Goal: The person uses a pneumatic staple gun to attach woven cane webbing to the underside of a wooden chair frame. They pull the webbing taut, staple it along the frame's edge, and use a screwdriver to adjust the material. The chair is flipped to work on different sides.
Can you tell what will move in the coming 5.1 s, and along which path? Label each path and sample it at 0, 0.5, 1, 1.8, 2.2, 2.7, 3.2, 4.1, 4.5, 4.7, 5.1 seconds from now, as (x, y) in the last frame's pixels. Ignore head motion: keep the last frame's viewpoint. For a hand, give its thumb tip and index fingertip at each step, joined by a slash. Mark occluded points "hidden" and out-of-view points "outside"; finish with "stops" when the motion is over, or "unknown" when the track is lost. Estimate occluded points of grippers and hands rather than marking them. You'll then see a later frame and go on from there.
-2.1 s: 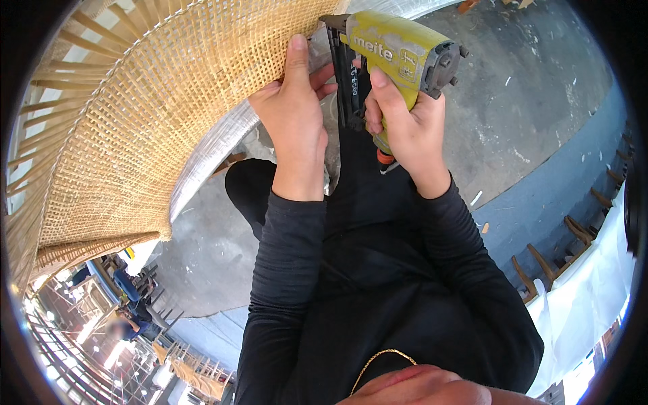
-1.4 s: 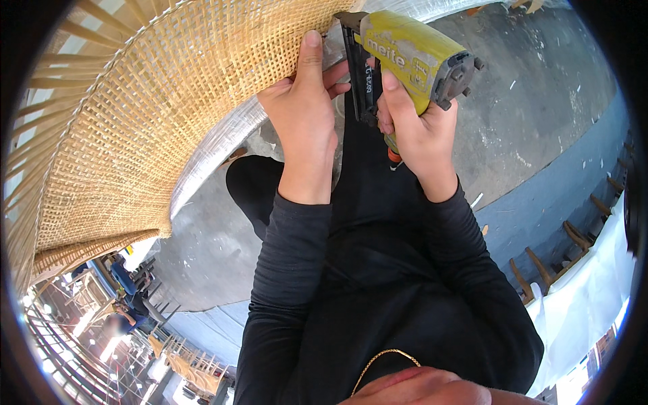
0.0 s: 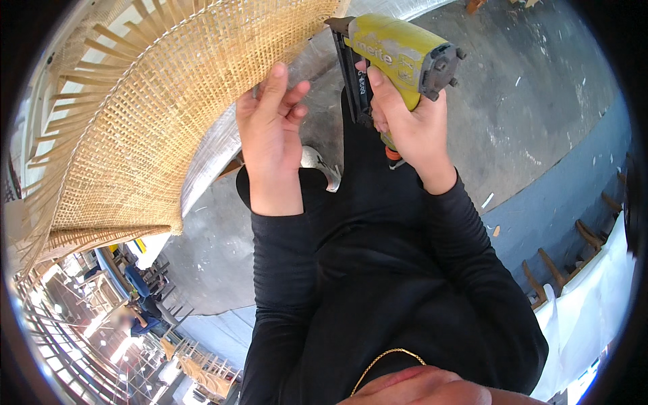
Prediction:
yellow-green pneumatic staple gun: (393, 59) (385, 59) (381, 58) (380, 59) (378, 58) (366, 60) (381, 65) (356, 68) (364, 68) (348, 70) (350, 75)
wooden chair with cane webbing: (162, 106) (162, 112) (169, 112) (159, 117) (150, 119) (151, 122) (146, 129) (154, 121) (163, 125) stops
left hand: (276, 67)/(272, 68) (256, 76)/(252, 73) (260, 74)/(259, 74) (262, 74)/(262, 73) (263, 80)/(268, 80) (264, 82)/(270, 83) (230, 122)/(228, 116) (233, 118)/(232, 116) (240, 118)/(237, 114) (234, 118)/(235, 117) (239, 119)/(236, 114)
right hand: (371, 77)/(365, 65) (361, 80)/(357, 65) (356, 76)/(353, 68) (349, 83)/(348, 71) (347, 81)/(342, 75) (338, 87)/(337, 77) (350, 85)/(343, 79) (325, 95)/(326, 80) (334, 94)/(331, 87) (323, 103)/(323, 88) (320, 108)/(317, 92)

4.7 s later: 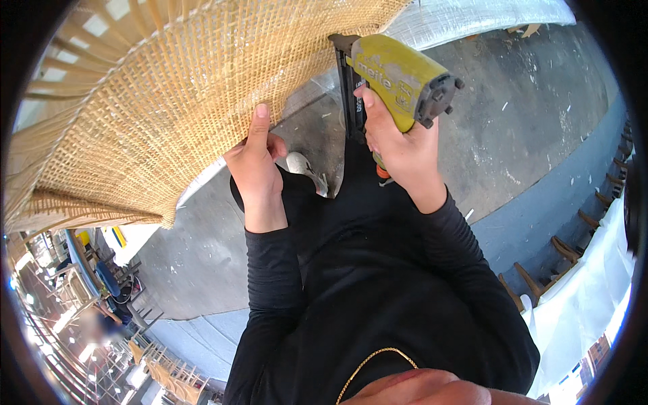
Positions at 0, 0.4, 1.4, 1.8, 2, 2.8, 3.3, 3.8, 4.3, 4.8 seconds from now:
yellow-green pneumatic staple gun: (392, 79) (394, 83) (377, 89) (387, 90) (383, 88) (380, 84) (371, 84) (366, 84) (400, 158) (414, 147)
wooden chair with cane webbing: (177, 96) (175, 99) (176, 96) (196, 96) (192, 91) (190, 85) (193, 88) (200, 77) (169, 82) (163, 67)
left hand: (261, 105)/(260, 105) (266, 107)/(260, 102) (263, 100)/(260, 99) (273, 105)/(269, 101) (269, 105)/(265, 101) (272, 101)/(264, 93) (272, 103)/(267, 97) (276, 99)/(267, 90) (131, 227)/(119, 213) (136, 232)/(125, 205)
right hand: (365, 104)/(364, 90) (361, 108)/(358, 93) (350, 107)/(349, 90) (352, 115)/(352, 96) (351, 112)/(351, 93) (346, 104)/(342, 98) (341, 108)/(340, 93) (335, 113)/(333, 112) (405, 179)/(405, 155) (413, 168)/(414, 153)

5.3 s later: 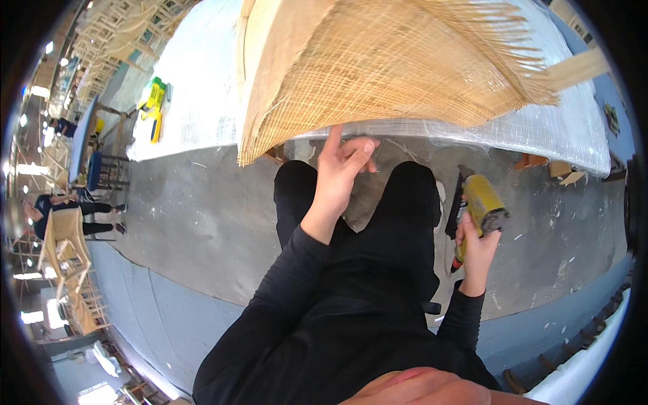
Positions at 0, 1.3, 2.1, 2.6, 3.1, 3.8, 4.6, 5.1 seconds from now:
yellow-green pneumatic staple gun: (479, 205) (486, 159) (484, 153) (482, 157) (482, 152) (472, 152) (468, 158) (462, 152)
wooden chair with cane webbing: (364, 66) (357, 71) (365, 72) (369, 79) (377, 73) (385, 75) (383, 81) (388, 75)
left hand: (368, 144)/(359, 121) (373, 123)/(376, 128) (377, 128)/(379, 133) (378, 127)/(381, 131) (380, 130)/(382, 131) (380, 127)/(382, 127) stops
right hand: (464, 213)/(467, 203) (465, 160)/(465, 150) (459, 154)/(457, 155) (456, 156)/(455, 151) (454, 157)/(452, 153) (448, 154)/(446, 152) (438, 161)/(439, 154) (433, 160)/(432, 154)

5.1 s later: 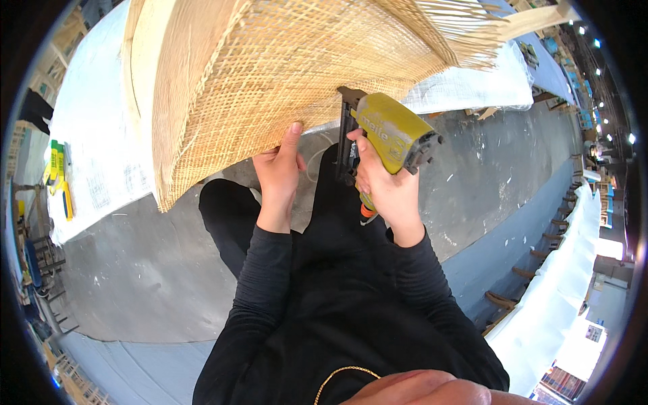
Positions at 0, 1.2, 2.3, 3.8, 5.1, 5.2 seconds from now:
yellow-green pneumatic staple gun: (388, 132) (381, 173) (392, 126) (398, 129) (381, 129) (378, 127)
wooden chair with cane webbing: (289, 66) (228, 48) (269, 73) (280, 68) stops
left hand: (295, 125)/(294, 122) (150, 167)/(140, 148) (284, 127)/(281, 122) (289, 128)/(289, 125) (273, 135)/(281, 142) (270, 135)/(280, 145)
right hand: (358, 147)/(355, 141) (384, 191)/(385, 168) (368, 146)/(372, 131) (370, 145)/(371, 130) (349, 151)/(353, 134) (351, 149)/(354, 133)

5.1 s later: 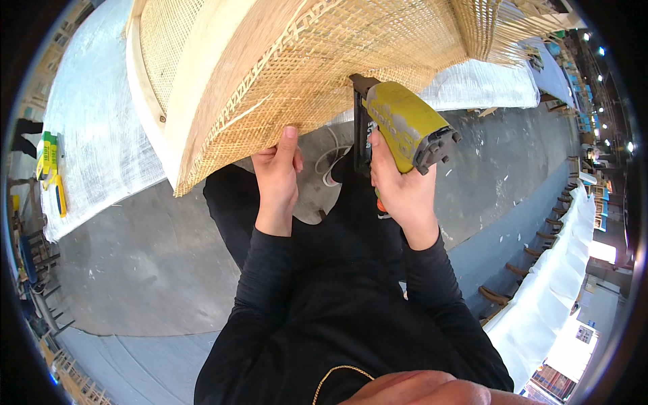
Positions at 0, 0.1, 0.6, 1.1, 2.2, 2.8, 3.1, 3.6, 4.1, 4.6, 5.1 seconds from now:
yellow-green pneumatic staple gun: (403, 126) (399, 123) (396, 125) (383, 132) (363, 197) (366, 196) (361, 191) (348, 180) (333, 186) (369, 169) (371, 161)
wooden chair with cane webbing: (294, 61) (295, 59) (287, 59) (291, 59) (392, 41) (359, 30) (307, 38) (309, 42) (260, 48) (280, 36) (261, 27)
left hand: (286, 126)/(294, 133) (284, 126)/(293, 137) (279, 124)/(291, 139) (266, 133)/(280, 150) unknown
right hand: (370, 146)/(374, 129) (371, 144)/(374, 128) (366, 145)/(367, 132) (357, 152)/(357, 141) (369, 209)/(364, 183) (368, 211)/(364, 183) (365, 206)/(360, 180) (350, 196)/(340, 171) (341, 193)/(323, 181) (382, 184)/(369, 158) (381, 178)/(371, 151)

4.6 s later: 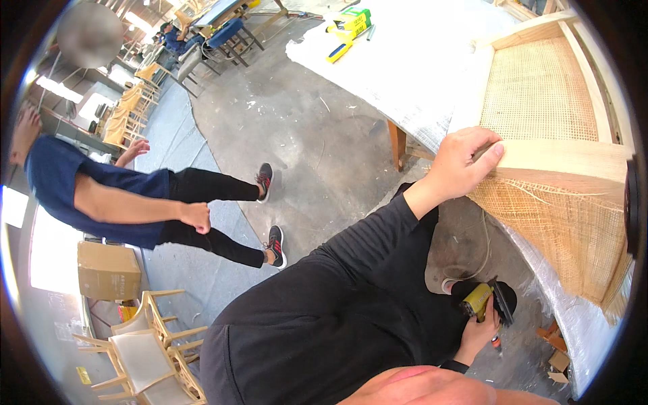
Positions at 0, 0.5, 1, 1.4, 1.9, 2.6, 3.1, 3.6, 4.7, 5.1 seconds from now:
yellow-green pneumatic staple gun: (484, 301) (489, 299) (486, 300) (482, 308) (530, 338) (512, 319) (475, 322) (473, 321) (538, 331) (543, 294)
wooden chair with cane webbing: (552, 172) (549, 156) (564, 175) (582, 176) (570, 187) (570, 187) (588, 165) (586, 163) (570, 175) (556, 186)
left hand: (500, 149)/(497, 142) (504, 172)/(501, 140) (538, 197)/(533, 153) (513, 151)/(507, 126) (507, 243)/(513, 240) (483, 205)/(483, 200) (504, 165)/(507, 138) (509, 173)/(507, 142) (512, 207)/(508, 218) (511, 205)/(507, 222)
right hand: (476, 318)/(493, 294) (479, 315)/(497, 293) (475, 316)/(494, 295) (469, 318)/(491, 305) (534, 342)/(525, 336) (521, 324)/(513, 300) (460, 327)/(482, 328) (459, 330)/(481, 327) (539, 333)/(535, 313) (530, 284)/(534, 281)

